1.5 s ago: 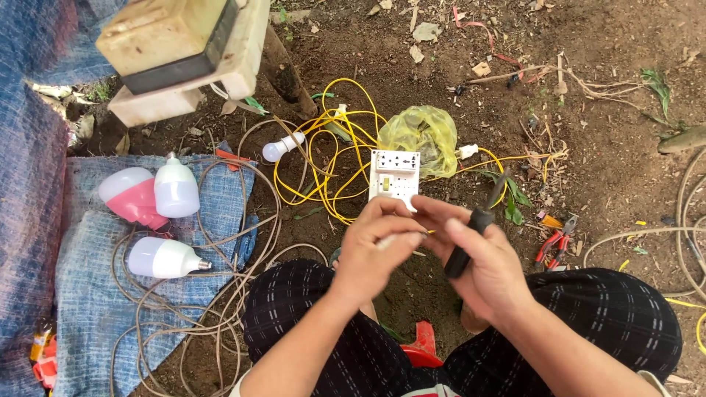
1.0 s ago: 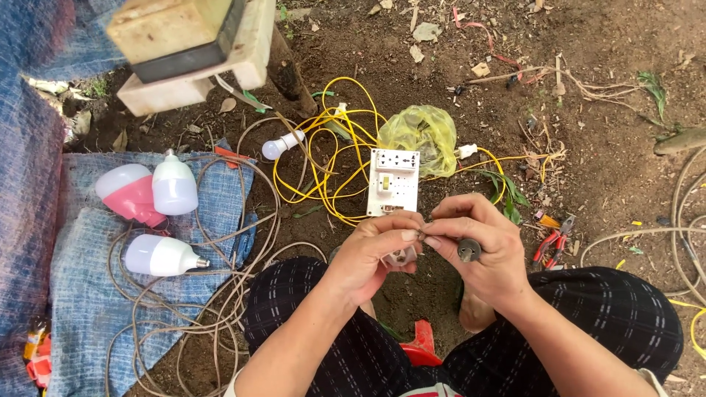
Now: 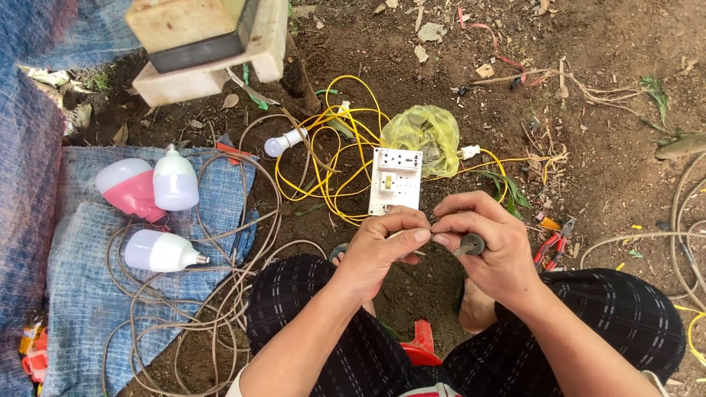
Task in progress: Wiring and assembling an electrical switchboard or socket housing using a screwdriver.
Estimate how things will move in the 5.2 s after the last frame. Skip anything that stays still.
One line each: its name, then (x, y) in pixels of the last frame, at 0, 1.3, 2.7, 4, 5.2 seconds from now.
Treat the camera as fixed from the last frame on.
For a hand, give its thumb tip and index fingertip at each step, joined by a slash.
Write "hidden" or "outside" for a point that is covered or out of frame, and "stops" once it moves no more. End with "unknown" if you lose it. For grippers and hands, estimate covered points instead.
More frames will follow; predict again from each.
black-handled screwdriver: (471, 245) (467, 263) (434, 259) (463, 202) (468, 204)
small cream plastic socket housing: (402, 249) (413, 251) (418, 228) (425, 223) (430, 227)
left hand: (428, 233)/(433, 229) (432, 227)/(435, 223) (402, 207)/(430, 202) (421, 214)/(428, 202) (427, 219)/(434, 201)
right hand: (434, 229)/(432, 227) (437, 230)/(436, 230) (420, 229)/(424, 233) (425, 224)/(429, 211) (435, 228)/(435, 215)

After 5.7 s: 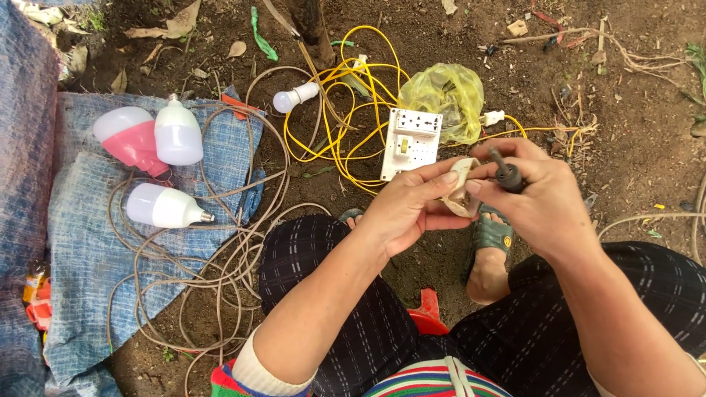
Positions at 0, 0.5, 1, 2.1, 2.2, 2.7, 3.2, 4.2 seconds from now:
black-handled screwdriver: (507, 175) (529, 184) (514, 188) (547, 193) (513, 196) (470, 184) (504, 185) (481, 195)
small cream plastic socket housing: (462, 187) (457, 173) (461, 180) (448, 182) (445, 177) (447, 168) (443, 160) (462, 160)
left hand: (456, 179)/(467, 161) (441, 165)/(456, 145) (450, 170)/(463, 148) (432, 168)/(452, 154) (424, 168)/(444, 149) (431, 166)/(446, 143) (431, 158)/(438, 130) (463, 176)/(481, 150)
right hand: (470, 187)/(468, 180) (532, 197)/(525, 164) (517, 200)/(515, 173) (496, 197)/(496, 196) (466, 200)/(467, 191) (459, 180)/(452, 164) (466, 179)/(459, 163) (449, 202)/(446, 179)

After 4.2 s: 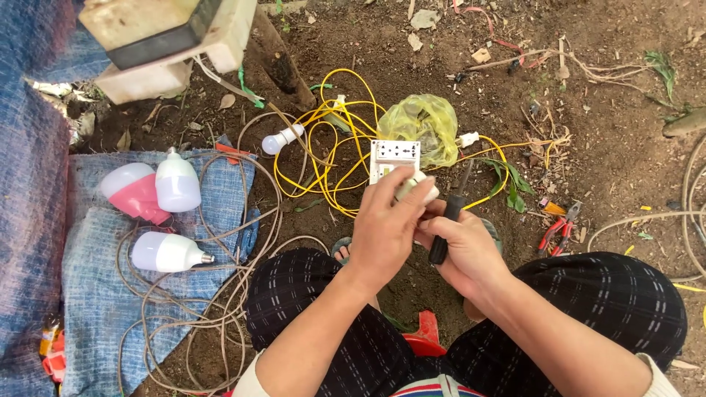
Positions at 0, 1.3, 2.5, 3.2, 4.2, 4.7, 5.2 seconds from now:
black-handled screwdriver: (449, 216) (450, 220) (454, 230) (470, 208) (466, 202) stops
small cream plastic socket housing: (418, 189) hidden (390, 242) (385, 203) (410, 206) stops
left hand: (421, 203)/(433, 179) (410, 221)/(412, 221) (409, 214)/(411, 209) (359, 186)/(383, 176) (396, 215)/(404, 181) stops
right hand: (420, 225)/(416, 204) (423, 230)/(409, 193) (421, 216)/(417, 211) (430, 211)/(430, 203) (425, 200)/(425, 193) stops

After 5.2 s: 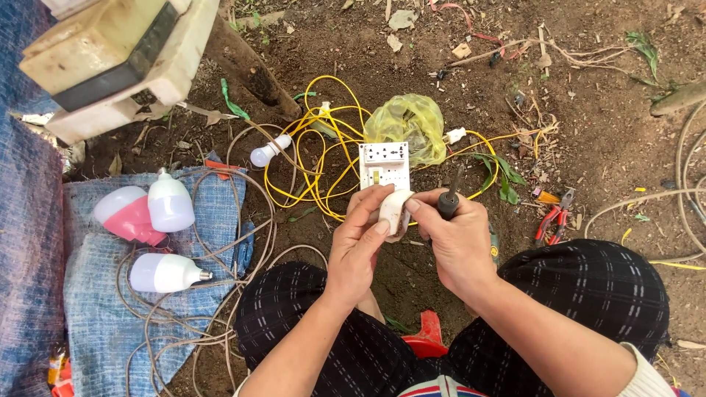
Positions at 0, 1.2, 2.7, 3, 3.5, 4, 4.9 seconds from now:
black-handled screwdriver: (448, 203) (440, 192) (427, 224) (422, 227) (422, 227) (421, 227) (425, 223)
small cream plastic socket housing: (395, 214) (398, 218) hidden (356, 231) hidden hidden hidden
left hand: (380, 223)/(387, 188) (381, 221)/(391, 192) (394, 237)/(390, 236) (384, 227)/(386, 227) (390, 228)/(386, 230) (383, 229)/(382, 231) (379, 235)/(381, 232)
right hand: (409, 205)/(410, 200) (405, 206)/(406, 198) (421, 210)/(392, 196) (417, 216)/(388, 201) (417, 220)/(391, 205) (411, 217)/(388, 203) (405, 223)/(389, 209)

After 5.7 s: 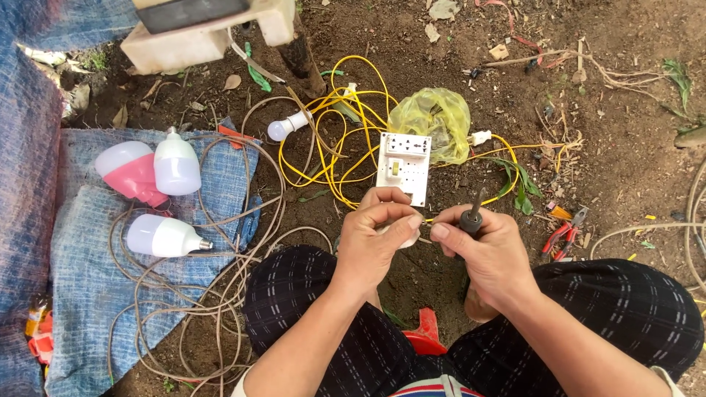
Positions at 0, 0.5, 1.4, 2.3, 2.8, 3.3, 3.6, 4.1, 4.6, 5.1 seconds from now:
black-handled screwdriver: (471, 221) (473, 234) (477, 246) (488, 249) (469, 259) (468, 273) (472, 273) (485, 273) (488, 257) (480, 273)
small cream plastic socket housing: (402, 234) (416, 242) (413, 275) (414, 242) (424, 240) stops
left hand: (418, 217)/(419, 214) (427, 227)/(431, 222) (434, 246)/(434, 243) (405, 198)/(429, 210) (410, 209)/(429, 213) (417, 225)/(433, 219) (420, 238)/(431, 225) (423, 246)/(436, 230) (419, 248)/(432, 228) (419, 241)/(431, 226)
right hand: (436, 228)/(437, 224) (433, 230)/(439, 223) (438, 248)/(437, 241) (450, 227)/(451, 225) (436, 228)/(438, 230) (439, 240)/(446, 240) (440, 245)/(447, 240) (440, 252)/(449, 245) (438, 245)/(451, 243) (436, 248)/(443, 244)

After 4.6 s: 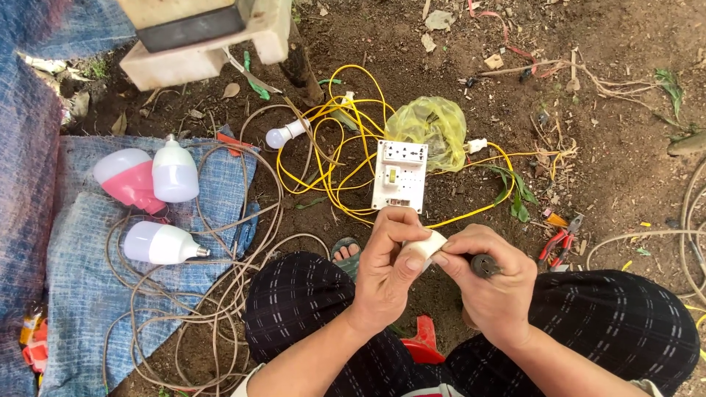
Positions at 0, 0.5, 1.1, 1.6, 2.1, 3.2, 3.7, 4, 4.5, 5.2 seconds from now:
black-handled screwdriver: (483, 266) (475, 282) (476, 287) (468, 298) (460, 299) (457, 279) (455, 262) (460, 257) (457, 239) (439, 249)
small cream plastic socket housing: (425, 249) (424, 250) (425, 251) (429, 255) (427, 253) (421, 249) (416, 245) (417, 246) (413, 241) (398, 228)
left hand: (414, 258)/(427, 238) (414, 251)/(427, 235) (415, 255)/(429, 237) (418, 255)/(433, 238) (418, 253)/(434, 234) (422, 251)/(435, 226) (417, 236)/(429, 217) (421, 239)/(431, 219) (413, 237)/(428, 218) (401, 228)/(412, 208)
right hand: (434, 254)/(447, 252) (432, 257)/(439, 253) (438, 254)/(443, 251) (443, 255)/(449, 254) (455, 268)/(446, 257) (448, 240)/(446, 245) (432, 233)/(436, 234) (436, 235)/(438, 237) (436, 248)/(435, 211) (436, 263)/(426, 220)

